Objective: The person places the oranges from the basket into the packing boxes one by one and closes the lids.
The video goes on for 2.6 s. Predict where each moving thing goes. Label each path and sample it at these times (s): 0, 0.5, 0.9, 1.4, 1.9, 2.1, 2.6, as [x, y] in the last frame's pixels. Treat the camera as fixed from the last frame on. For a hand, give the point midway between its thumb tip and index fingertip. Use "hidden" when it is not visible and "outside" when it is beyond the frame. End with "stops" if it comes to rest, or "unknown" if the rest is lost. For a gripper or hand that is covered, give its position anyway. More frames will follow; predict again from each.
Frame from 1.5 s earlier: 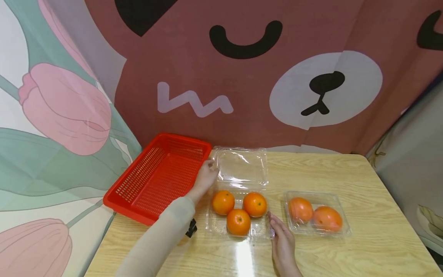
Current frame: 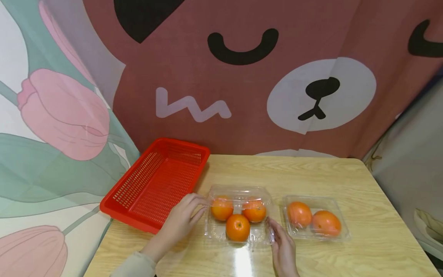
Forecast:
left hand: [210, 207] [208, 233] [210, 239] [207, 229] [209, 233] stops
right hand: [277, 223] [278, 228] [274, 233] stops

